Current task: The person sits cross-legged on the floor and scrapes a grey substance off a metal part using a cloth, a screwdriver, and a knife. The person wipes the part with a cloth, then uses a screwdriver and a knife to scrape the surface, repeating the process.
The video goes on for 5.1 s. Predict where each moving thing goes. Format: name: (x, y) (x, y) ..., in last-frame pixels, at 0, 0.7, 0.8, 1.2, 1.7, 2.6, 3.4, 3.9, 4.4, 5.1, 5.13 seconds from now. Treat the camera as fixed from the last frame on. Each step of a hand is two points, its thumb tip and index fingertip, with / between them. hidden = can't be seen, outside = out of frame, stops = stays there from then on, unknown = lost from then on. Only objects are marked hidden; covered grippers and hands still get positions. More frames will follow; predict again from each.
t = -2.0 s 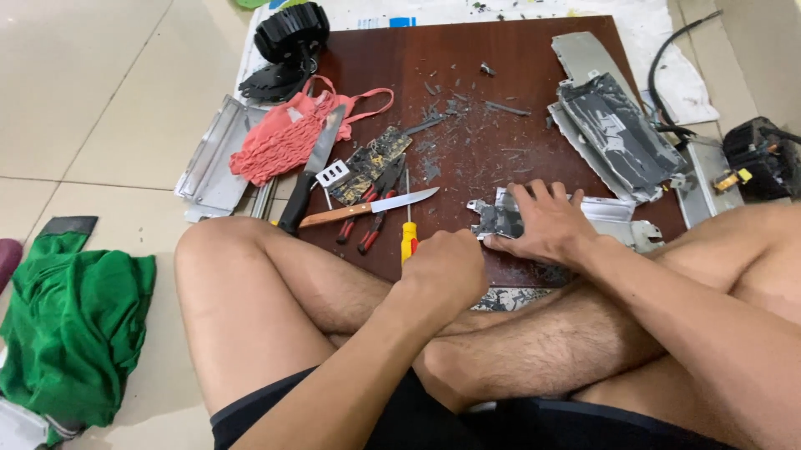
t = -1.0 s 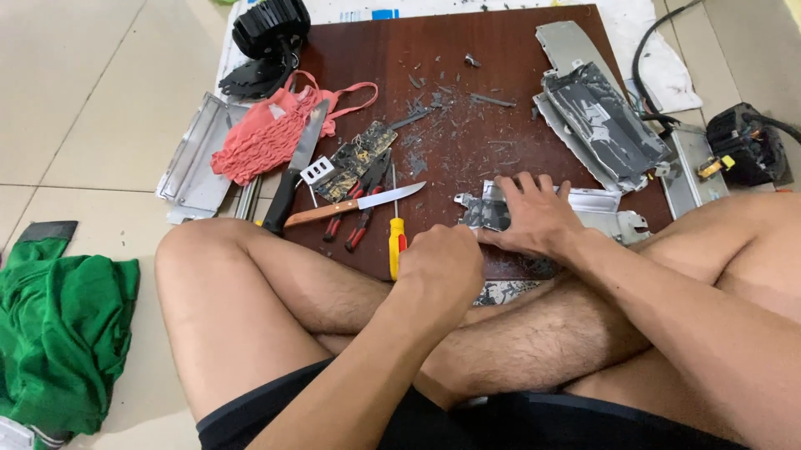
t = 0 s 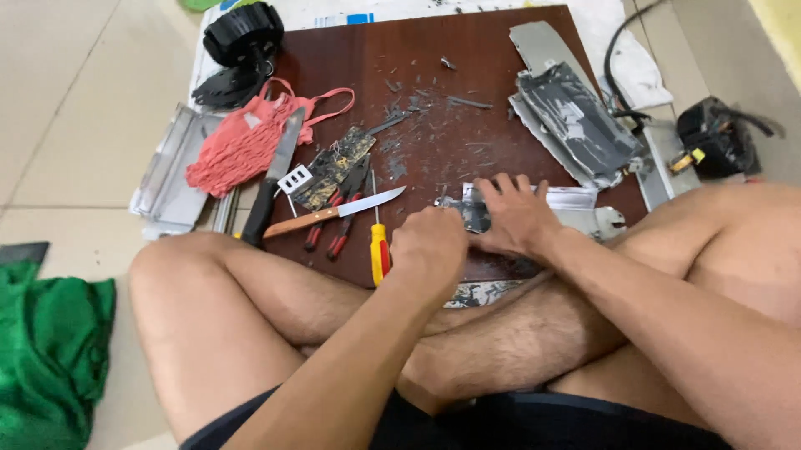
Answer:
blue-handled screwdriver: hidden hidden hidden hidden (437, 258) hidden hidden (452, 222) (453, 218) hidden hidden
left hand: (436, 241)/(442, 244) (460, 249)/(454, 259) (464, 249)/(453, 261) (453, 256)/(453, 249) (463, 225)/(460, 224) (449, 247)/(449, 248) (440, 239)/(455, 248) (451, 242)/(450, 237) (453, 243)/(452, 230) (445, 237)/(444, 239) (445, 236)/(445, 238)
right hand: (466, 240)/(480, 186) (470, 237)/(482, 184) (470, 237)/(486, 182) (464, 233)/(486, 181) (467, 224)/(485, 175) (470, 224)/(488, 172) (475, 230)/(489, 174) (468, 228)/(487, 177) (468, 229)/(485, 178) (458, 224)/(488, 176) (459, 226)/(487, 176)

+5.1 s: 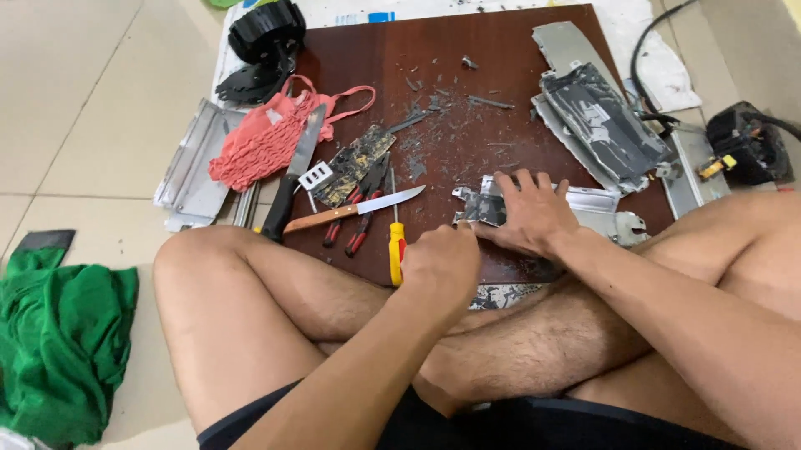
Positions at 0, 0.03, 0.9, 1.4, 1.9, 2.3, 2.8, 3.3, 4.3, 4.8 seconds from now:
left hand: (457, 240)/(455, 242) (457, 239)/(456, 241) (464, 235)/(458, 241) (462, 255)/(460, 245) (457, 264)/(461, 257) (458, 253)/(461, 248) (465, 249)/(468, 254) (451, 238)/(453, 244) (460, 231)/(462, 245) (457, 249)/(458, 242)
right hand: (469, 227)/(500, 178) (470, 229)/(499, 178) (473, 235)/(498, 180) (477, 227)/(502, 175) (474, 230)/(498, 179) (490, 229)/(494, 174) (483, 230)/(495, 176) (470, 227)/(499, 178) (483, 236)/(495, 182) (473, 232)/(497, 181)

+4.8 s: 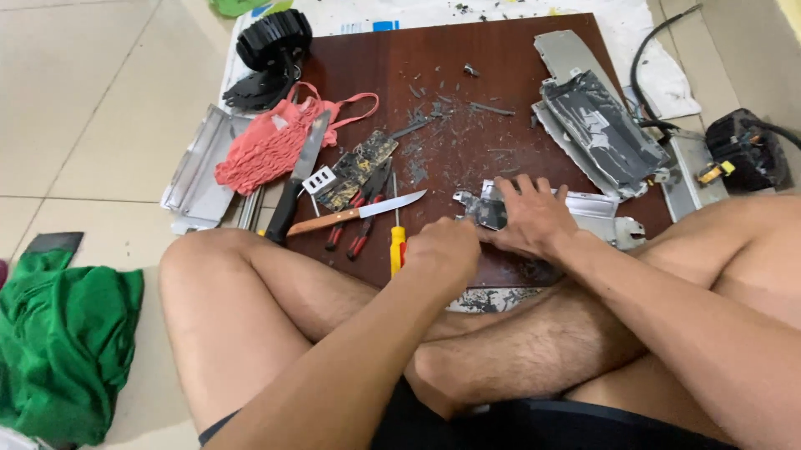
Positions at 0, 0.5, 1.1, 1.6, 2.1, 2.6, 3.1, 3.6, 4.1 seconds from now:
left hand: (460, 250)/(461, 244) (460, 244)/(463, 247) (461, 246)/(464, 253) (438, 287)/(437, 265) (434, 260)/(440, 260) (445, 269)/(450, 275) (447, 282)/(441, 274) (451, 271)/(458, 276) (430, 257)/(424, 262)
right hand: (476, 233)/(500, 182) (475, 231)/(504, 178) (481, 236)/(496, 183) (458, 226)/(499, 175) (465, 232)/(493, 182) (469, 236)/(492, 182) (469, 232)/(491, 182) (471, 231)/(489, 179) (464, 235)/(491, 181)

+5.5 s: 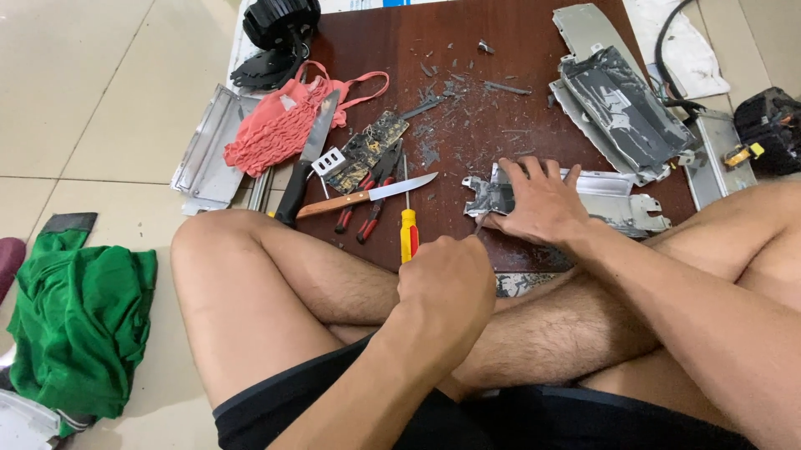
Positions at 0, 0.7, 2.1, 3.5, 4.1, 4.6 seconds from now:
blue-handled screwdriver: (476, 233) hidden hidden (457, 235) (459, 224) (462, 233)
left hand: (471, 274)/(461, 276) (476, 221)/(476, 228) (453, 255)/(459, 219) (448, 282)/(450, 247) (460, 270)/(451, 225) (463, 286)/(453, 245)
right hand: (486, 218)/(503, 161) (507, 220)/(502, 163) (474, 212)/(507, 159) stops

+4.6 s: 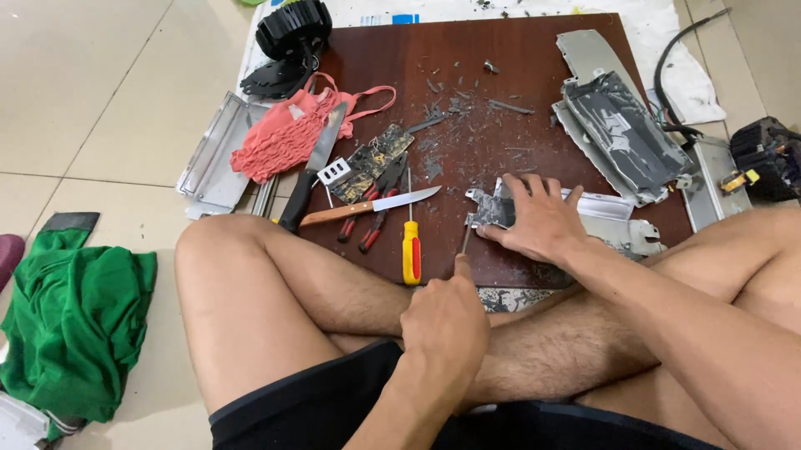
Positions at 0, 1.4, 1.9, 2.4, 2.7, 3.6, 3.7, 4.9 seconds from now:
silver metal plate with grey residue: (563, 220) (563, 222) (562, 223) (568, 234) (556, 232) stops
blue-handled screwdriver: (464, 250) hidden hidden (385, 183) (353, 174) (370, 193) stops
wooden-handled knife: (370, 205) (370, 205) (370, 205) (370, 205) (370, 205) (404, 208) (413, 193) (414, 258)
left hand: (462, 303)/(454, 261) (456, 268)/(459, 255) (464, 266)/(466, 272) (375, 226)/(375, 198) (340, 207)/(338, 184) (455, 231)/(444, 226) (457, 226)/(443, 226) (445, 252)/(443, 261)
right hand: (479, 233)/(508, 174) (479, 234)/(504, 182) (478, 234)/(506, 184) (476, 263)/(505, 200) (482, 262)/(508, 201) (486, 287)/(497, 215) (485, 286)/(496, 216) (483, 280)/(493, 216)

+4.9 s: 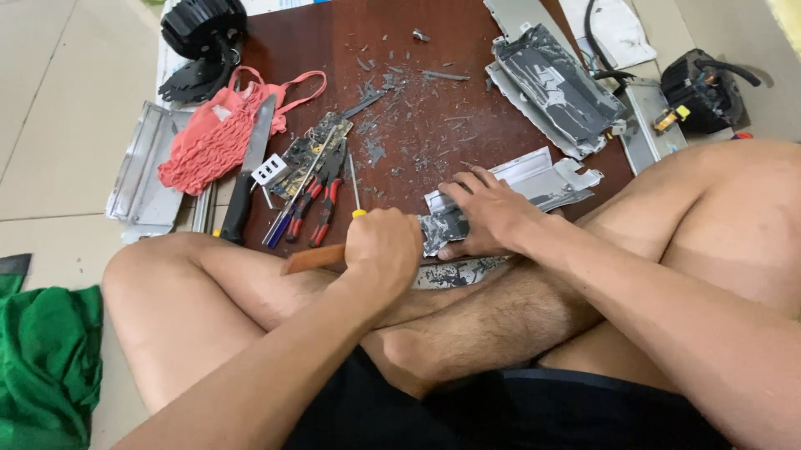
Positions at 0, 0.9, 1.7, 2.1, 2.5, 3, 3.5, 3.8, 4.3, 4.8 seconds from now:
wooden-handled knife: (353, 251) (351, 270) (362, 256) (342, 290) hidden hidden hidden hidden (331, 261) hidden
left hand: (397, 234)/(398, 243) (398, 245)/(399, 250) (402, 229)/(401, 233) (405, 232)/(403, 236) (403, 234)/(399, 232) (402, 221)/(402, 228) (404, 230)/(402, 234) (405, 224)/(405, 231) (404, 215)/(393, 218) (398, 220)/(396, 226)
right hand: (438, 257)/(442, 189) (433, 255)/(441, 186) (446, 253)/(436, 188) (453, 241)/(436, 184) (450, 243)/(433, 187) (447, 239)/(433, 185) (433, 249)/(437, 185) (427, 249)/(435, 185) stops

